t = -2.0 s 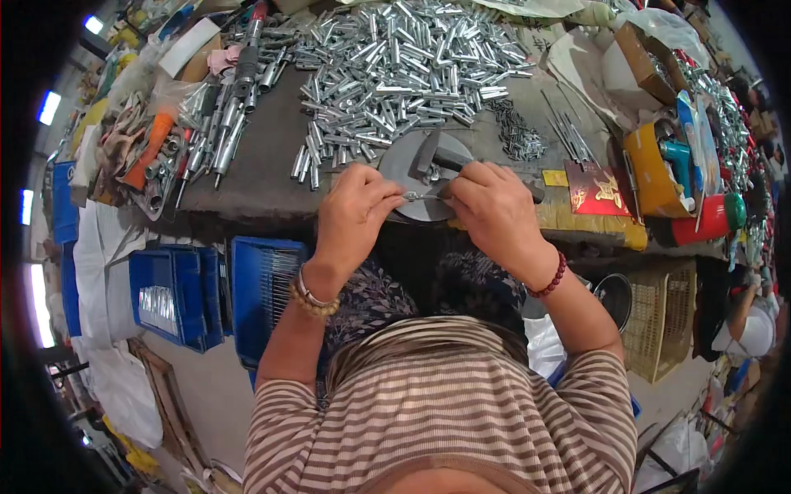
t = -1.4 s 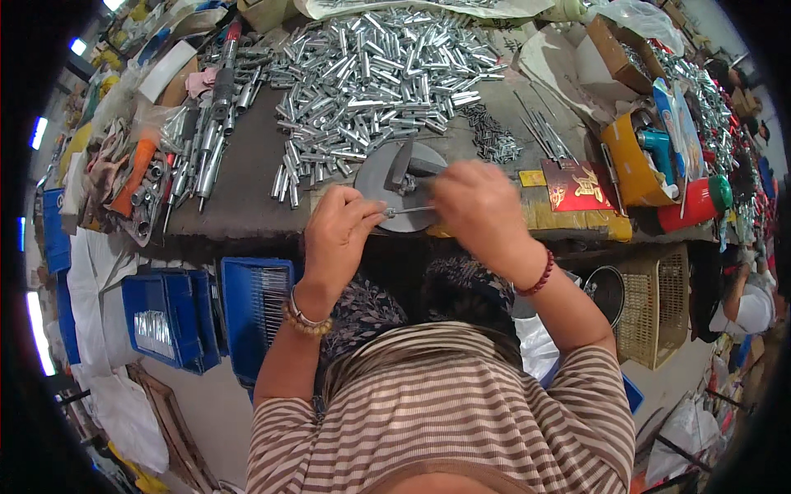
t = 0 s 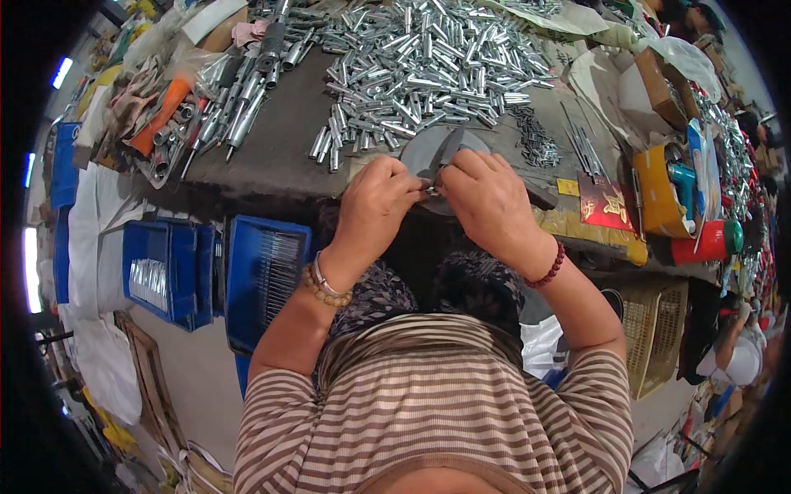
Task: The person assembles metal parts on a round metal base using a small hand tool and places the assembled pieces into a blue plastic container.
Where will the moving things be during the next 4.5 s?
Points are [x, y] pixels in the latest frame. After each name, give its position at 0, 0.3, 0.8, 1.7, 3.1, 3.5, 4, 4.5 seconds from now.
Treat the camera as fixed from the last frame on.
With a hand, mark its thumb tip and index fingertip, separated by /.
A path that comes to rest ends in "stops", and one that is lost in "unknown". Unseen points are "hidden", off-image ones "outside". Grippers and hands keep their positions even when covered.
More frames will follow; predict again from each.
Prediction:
small dark hammer: [455, 147] [455, 147] [477, 174] [476, 187] [482, 168] stops
silver socket with thin rod: [430, 190] [427, 189] [447, 193] [437, 189] [387, 224] hidden hidden hidden
left hand: [419, 197]/[418, 188] [413, 196]/[418, 185] [418, 195]/[421, 184] [412, 194]/[419, 183] [385, 222]/[362, 191] [252, 312]/[249, 309] [260, 323]/[257, 326] [259, 305]/[259, 306]
right hand: [449, 191]/[449, 185] [448, 198]/[446, 186] [505, 210]/[494, 181] [519, 216]/[506, 201] [447, 254]/[446, 235] [500, 187]/[498, 167] [496, 197]/[493, 181] [481, 207]/[474, 197]

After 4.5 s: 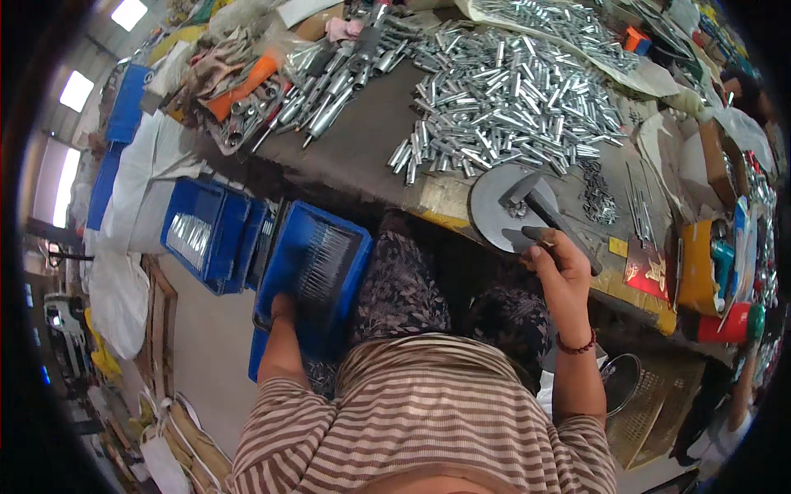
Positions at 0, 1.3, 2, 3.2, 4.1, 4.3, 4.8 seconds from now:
silver metal socket: hidden [387, 182] [482, 219] [483, 224] [486, 211] [483, 220] [482, 221]
thin steel rod: hidden [624, 177] [510, 229] [516, 236] [496, 218] hidden hidden
left hand: [290, 292]/[289, 292] [389, 172]/[391, 161] [470, 224]/[473, 216] [469, 224]/[479, 214] [473, 219]/[480, 211] [469, 224]/[474, 217] [475, 224]/[477, 217]
right hand: [533, 249]/[529, 238] [629, 214]/[629, 197] [528, 246]/[536, 239] [580, 198]/[586, 196] [504, 225]/[509, 220] [499, 232]/[501, 229] [502, 237]/[504, 229]

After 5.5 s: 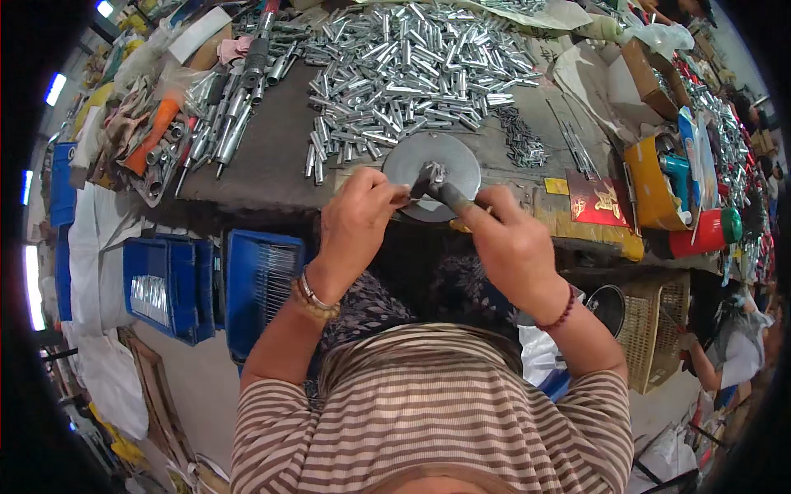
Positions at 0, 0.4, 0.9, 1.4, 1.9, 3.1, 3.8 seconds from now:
small dark hammer: [445, 194] [450, 186] [468, 160] [468, 165] [468, 165] [444, 194] [481, 172]
thin steel rod: hidden [429, 195] [449, 193] [440, 202] [438, 200] [430, 203] [435, 223]
left hand: [398, 203]/[401, 191] [397, 202]/[400, 190] [396, 202]/[407, 184] [392, 204]/[418, 186] [387, 204]/[418, 187] [396, 205]/[399, 195] [397, 204]/[404, 184]
right hand: [483, 220]/[462, 199] [480, 223]/[463, 199] [491, 185]/[480, 156] [464, 213]/[469, 195] [464, 211]/[466, 198] [490, 219]/[468, 197] [453, 245]/[465, 235]

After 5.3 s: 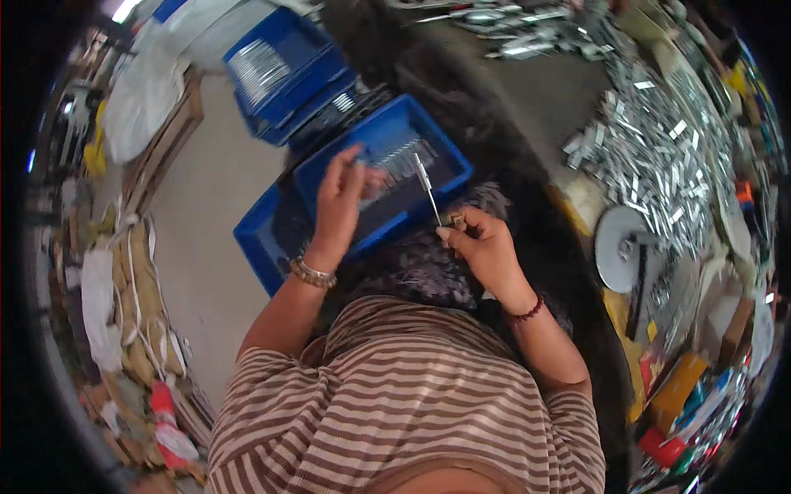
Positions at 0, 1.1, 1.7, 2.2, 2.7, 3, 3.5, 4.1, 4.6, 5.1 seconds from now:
silver metal socket: hidden hidden hidden [552, 112] [562, 136] [590, 227] [591, 235] [588, 241] stops
thin steel rod: hidden hidden hidden hidden hidden hidden [677, 267] [602, 259] [602, 260] [595, 257]
left hand: [360, 169]/[362, 152] [321, 226]/[324, 218] [345, 166]/[331, 143] [546, 125]/[564, 100] [552, 152]/[567, 113] [581, 227]/[604, 214] [584, 238]/[592, 227] [580, 239]/[593, 232] stops
right hand: [440, 233]/[443, 231] [349, 223]/[352, 222] [460, 231]/[456, 230] [593, 327]/[590, 322] [678, 283]/[682, 286] [669, 272]/[675, 274] [670, 275]/[676, 277] [605, 281]/[612, 278] [606, 274]/[614, 270] [603, 270]/[611, 267]

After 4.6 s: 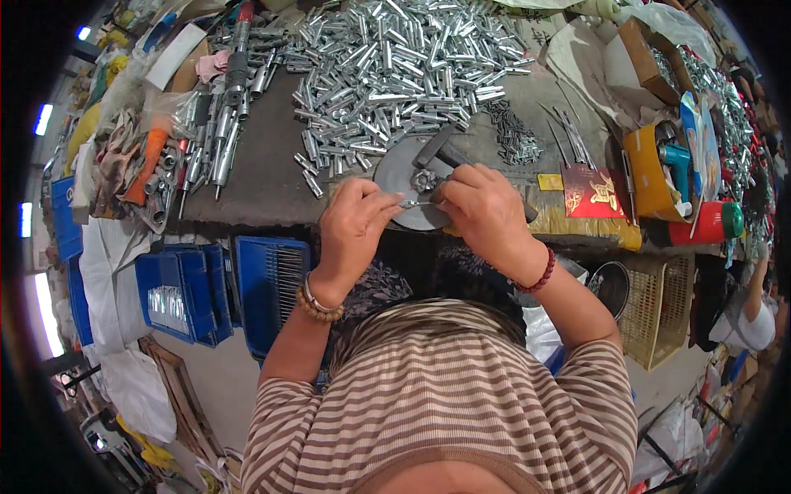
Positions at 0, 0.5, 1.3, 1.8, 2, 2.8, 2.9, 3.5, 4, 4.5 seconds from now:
thin steel rod: [428, 204] [421, 209] [441, 202] [445, 204] hidden hidden hidden hidden hidden [442, 197]
right hand: [446, 206]/[446, 198] [439, 208]/[440, 199] [507, 143]/[511, 134] [491, 159]/[484, 152] [413, 193]/[394, 165] [426, 204]/[408, 186] [428, 206]/[411, 187] [421, 206]/[412, 190] [417, 210]/[404, 194] [481, 183]/[478, 164]

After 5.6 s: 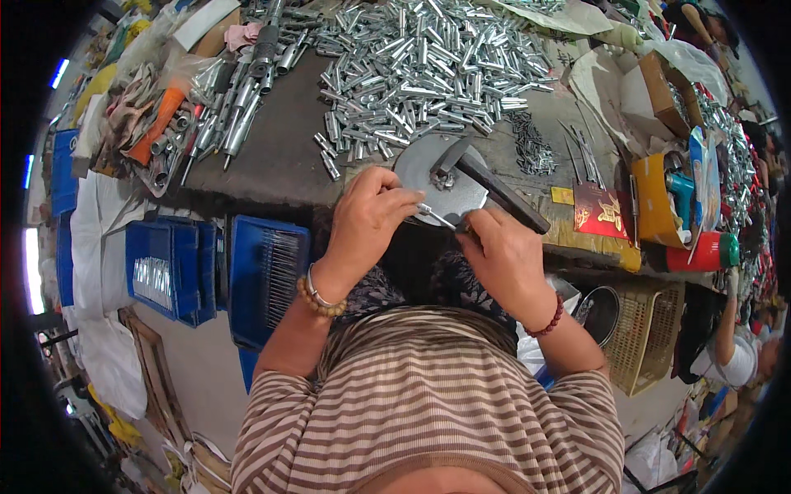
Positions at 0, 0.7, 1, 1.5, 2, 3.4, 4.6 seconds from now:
silver metal socket: [421, 207] [394, 208] [310, 245] hidden hidden hidden hidden
thin steel rod: [442, 221] [408, 245] [339, 281] hidden hidden hidden hidden
silver metal socket: hidden hidden hidden hidden hidden [396, 185] [422, 197]
thin steel rod: hidden hidden hidden hidden hidden [519, 155] [444, 199]
left hand: [411, 210]/[418, 195] [401, 230]/[378, 196] [317, 261]/[293, 244] [263, 307]/[258, 307] [269, 306]/[265, 310] [387, 191]/[386, 180] [407, 199]/[409, 191]
right hand: [462, 239]/[470, 227] [414, 269]/[415, 260] [415, 253]/[408, 237] [486, 194]/[485, 179] [461, 211]/[454, 201] [520, 161]/[524, 147] [467, 209]/[468, 201]

